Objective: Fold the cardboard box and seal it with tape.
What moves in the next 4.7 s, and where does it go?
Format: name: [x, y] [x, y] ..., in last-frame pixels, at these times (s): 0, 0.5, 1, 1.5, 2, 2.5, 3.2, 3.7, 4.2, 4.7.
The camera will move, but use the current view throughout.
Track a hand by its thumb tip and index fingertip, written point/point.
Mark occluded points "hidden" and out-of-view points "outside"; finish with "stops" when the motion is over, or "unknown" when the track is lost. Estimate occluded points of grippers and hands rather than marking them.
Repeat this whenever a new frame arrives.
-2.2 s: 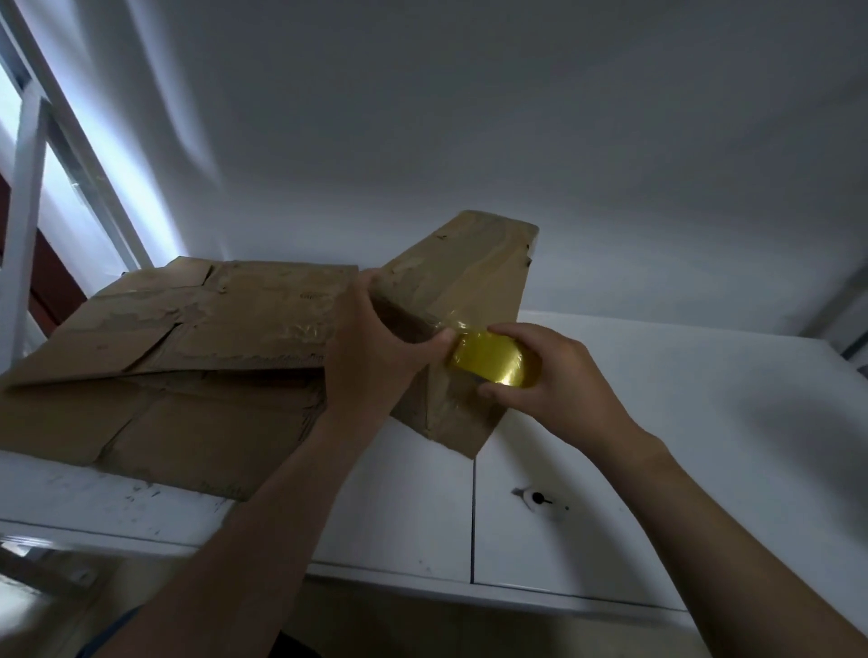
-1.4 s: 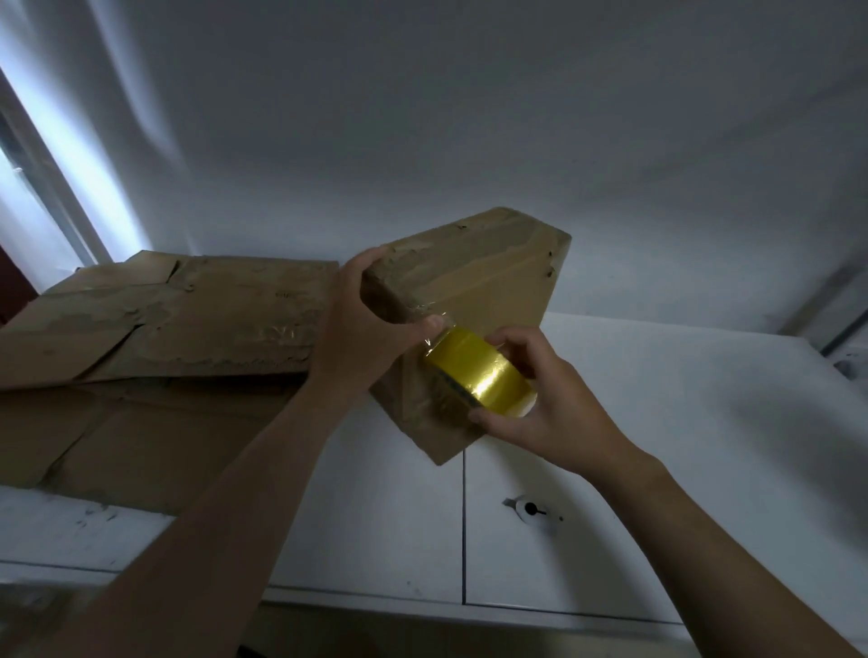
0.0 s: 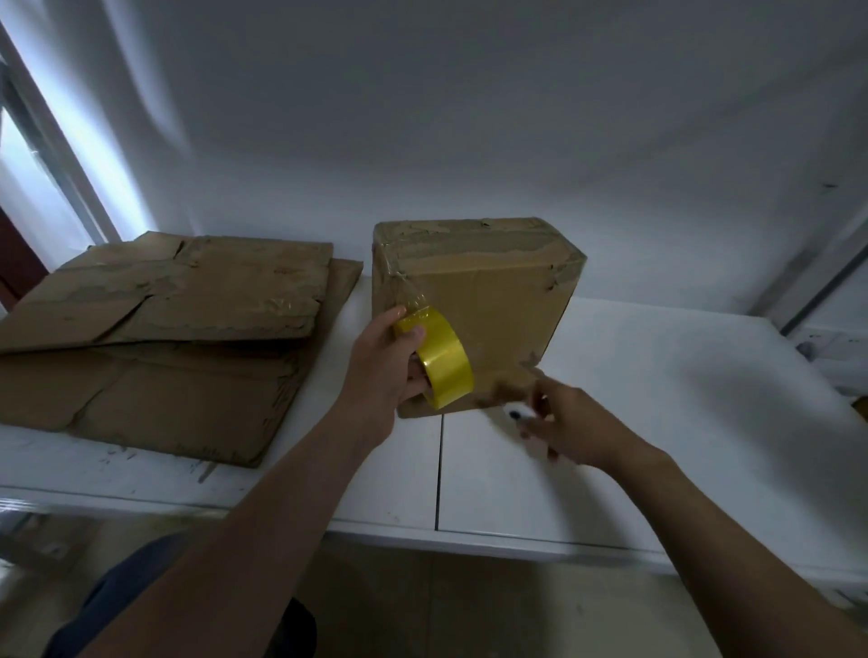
yellow tape roll: [435, 355] [431, 358] [435, 372] [434, 377] [420, 390] [409, 403] [389, 372] [386, 373] [416, 390] [461, 375]
small white cutter: [518, 418] [411, 287] [407, 293] [398, 310] [441, 298] [491, 438] [492, 420] [492, 420] [507, 429] [574, 420]
left hand: [421, 330]/[407, 307] [412, 322]/[412, 310] [414, 331]/[416, 327] [412, 332]/[411, 324] [408, 340]/[407, 331] [416, 363]/[409, 347] [395, 327]/[390, 312] [389, 335]/[384, 317] [425, 357]/[421, 338] [462, 346]/[455, 323]
right hand: [514, 415]/[529, 415] [413, 298]/[411, 289] [413, 308]/[412, 296] [395, 314]/[413, 306] [446, 314]/[456, 312] [493, 428]/[503, 418] [402, 290]/[402, 242] [430, 300]/[422, 234] [511, 431]/[503, 434] [580, 347]/[588, 308]

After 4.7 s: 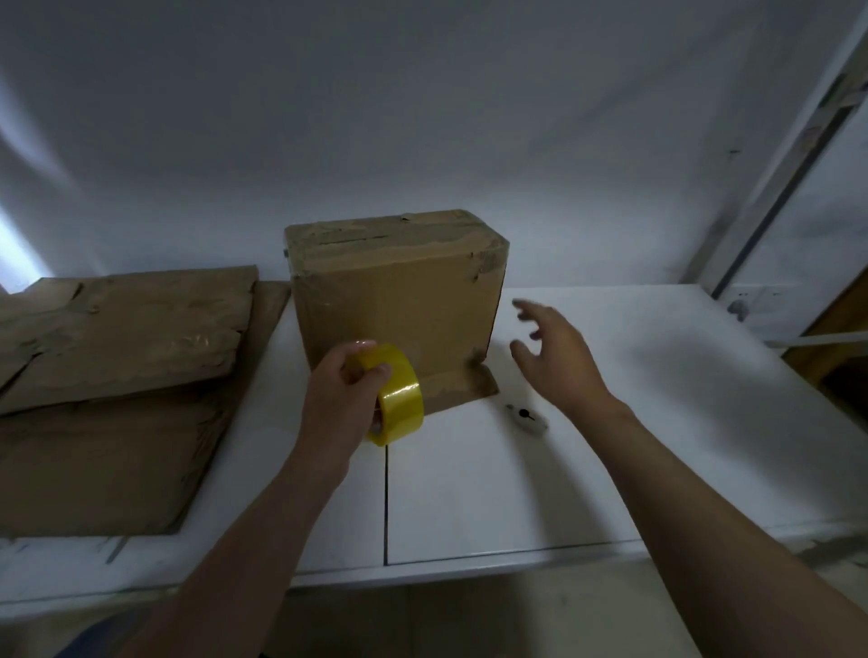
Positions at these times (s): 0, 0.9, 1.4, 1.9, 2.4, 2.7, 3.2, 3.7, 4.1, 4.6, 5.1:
narrow cardboard box: [396, 305] [396, 305] [346, 328] [345, 358] [352, 362] [349, 344] [372, 305] stops
yellow tape roll: [389, 393] [311, 384] [332, 377] [260, 408] [279, 419] [282, 410] [319, 486] [393, 509] [389, 532] [391, 554] [352, 549]
left hand: [387, 362]/[376, 338] [300, 347]/[291, 319] [318, 350]/[310, 315] [243, 372]/[244, 338] [260, 383]/[266, 349] [268, 378]/[266, 343] [291, 464]/[301, 424] [385, 468]/[374, 417] [385, 501]/[343, 480] [361, 483]/[359, 484] [332, 465]/[335, 474]
right hand: [514, 342]/[516, 301] [456, 276]/[440, 240] [439, 284]/[419, 258] [386, 360]/[388, 331] [348, 370]/[396, 333] [317, 351]/[377, 292] [295, 448]/[295, 419] [391, 433]/[397, 446] [379, 446]/[392, 463] [355, 465]/[369, 476] [355, 481]/[361, 478]

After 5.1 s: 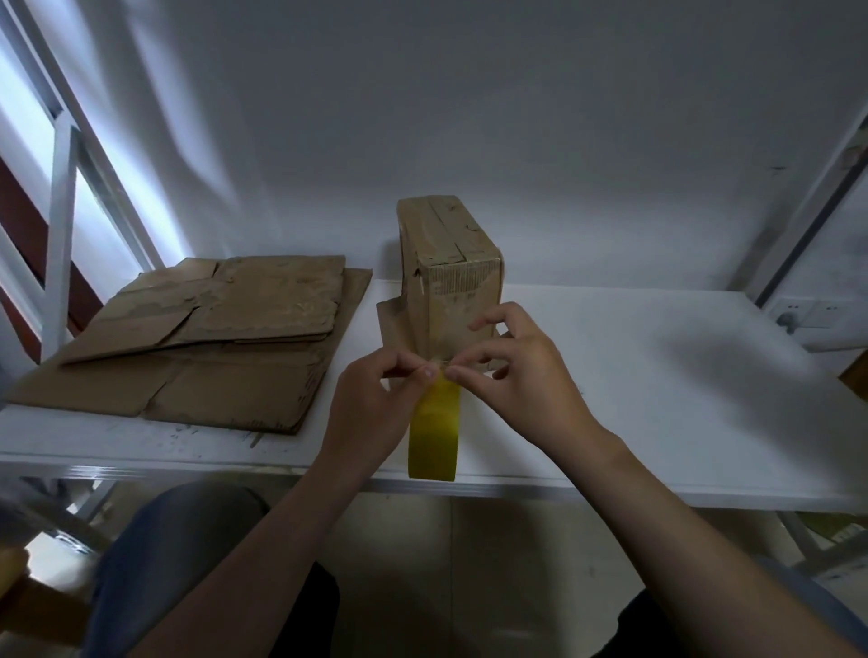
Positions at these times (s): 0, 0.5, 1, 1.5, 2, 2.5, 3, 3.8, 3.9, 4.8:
narrow cardboard box: [449, 278] [449, 278] [449, 278] [449, 278] [447, 284] [470, 182] [474, 234] [473, 305] [473, 307] [759, 290]
yellow tape roll: [435, 426] [455, 402] [438, 402] [393, 376] [362, 395] stops
left hand: [429, 363]/[429, 371] [439, 355]/[437, 327] [444, 391]/[414, 351] [405, 378]/[392, 344] [390, 318]/[390, 311] [442, 241]/[428, 189] [451, 225]/[437, 196] [467, 297]/[464, 258] [467, 301]/[464, 263] [756, 278]/[781, 248]
right hand: [445, 371]/[449, 371] [457, 350]/[452, 355] [435, 362]/[470, 353] [442, 327]/[436, 323] [483, 242]/[496, 226] [489, 243]/[527, 184] [518, 242]/[529, 233] [498, 295]/[491, 255] [493, 300]/[486, 267] [723, 296]/[782, 257]

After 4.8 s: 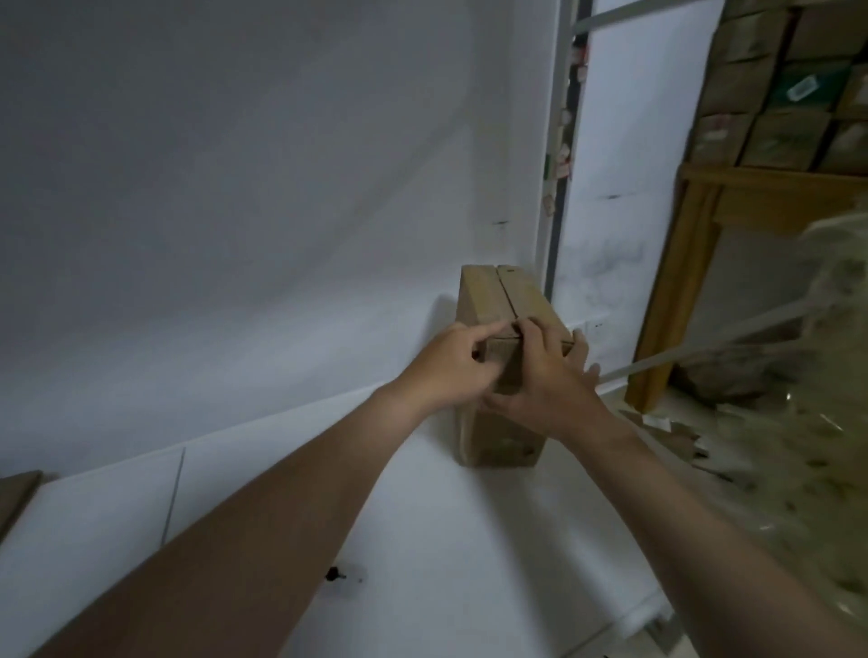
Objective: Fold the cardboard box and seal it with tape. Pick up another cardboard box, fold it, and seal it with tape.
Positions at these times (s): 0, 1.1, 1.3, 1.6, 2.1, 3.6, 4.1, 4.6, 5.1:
narrow cardboard box: [513, 364] [419, 357] stops
left hand: [496, 362]/[509, 319] outside outside outside outside unknown
right hand: [473, 392]/[517, 326] [140, 514]/[182, 425] outside outside outside outside unknown

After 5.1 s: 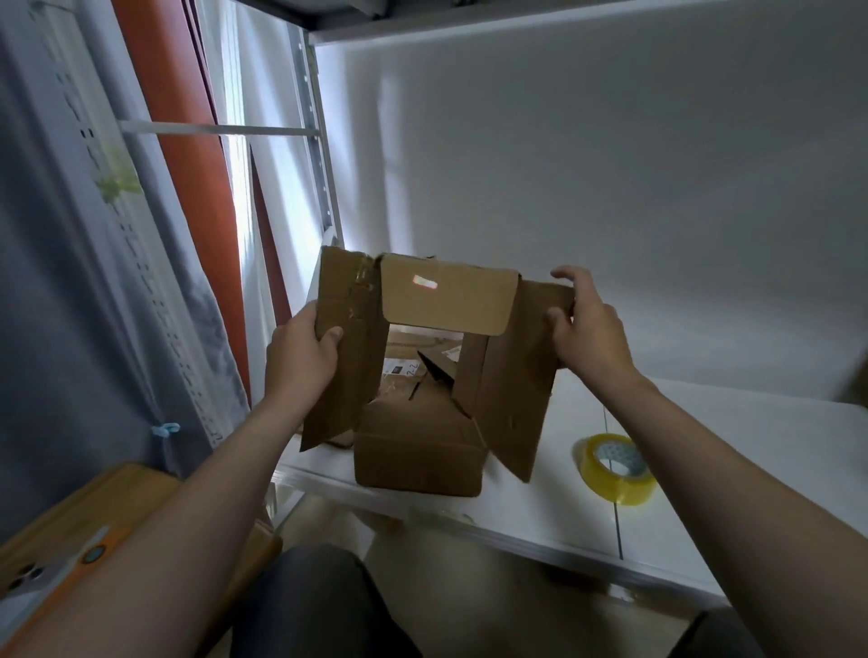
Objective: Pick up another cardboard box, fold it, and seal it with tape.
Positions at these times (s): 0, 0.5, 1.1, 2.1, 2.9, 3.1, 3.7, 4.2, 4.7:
wide cardboard box with small sticker: [431, 366] [448, 309] [495, 397] [477, 391] [497, 387] [503, 380] [475, 399] [478, 391] [475, 377]
left hand: [339, 320]/[332, 305] [340, 270]/[334, 259] [402, 372]/[398, 359] [387, 366]/[382, 357] [410, 399]/[401, 384] [431, 409]/[417, 385] [418, 399]/[409, 387] [410, 402]/[403, 383] [421, 407]/[394, 385]
right hand: [555, 307]/[557, 270] [599, 246]/[601, 222] [622, 352]/[616, 320] [492, 543]/[454, 435] [485, 422]/[475, 370] [482, 414]/[467, 365] [539, 412]/[533, 382] [509, 536]/[486, 472] [466, 436]/[451, 377]

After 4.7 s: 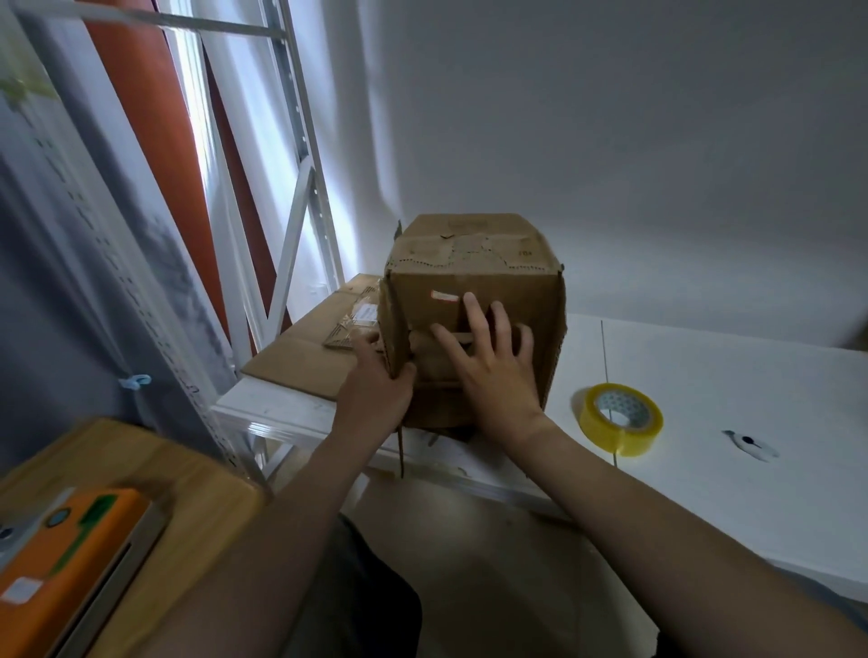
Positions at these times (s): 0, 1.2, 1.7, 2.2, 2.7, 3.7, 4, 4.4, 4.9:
wide cardboard box with small sticker: [472, 326] [441, 325] [467, 322] [499, 280] [522, 277] [499, 339] [487, 344] [444, 362] [471, 358]
left hand: [412, 359]/[381, 335] [449, 362]/[389, 355] [424, 383]/[402, 360] [438, 328]/[413, 297] [453, 247]/[439, 207] [458, 348]/[454, 323] [449, 371]/[446, 337] [442, 362]/[414, 339] [510, 401]/[478, 365]
right hand: [462, 390]/[446, 325] [525, 393]/[514, 379] [497, 357]/[539, 337] [515, 331]/[564, 294] [568, 256]/[596, 217] [540, 360]/[543, 324] [534, 375]/[532, 336] [493, 346]/[483, 314] [536, 349]/[518, 321]

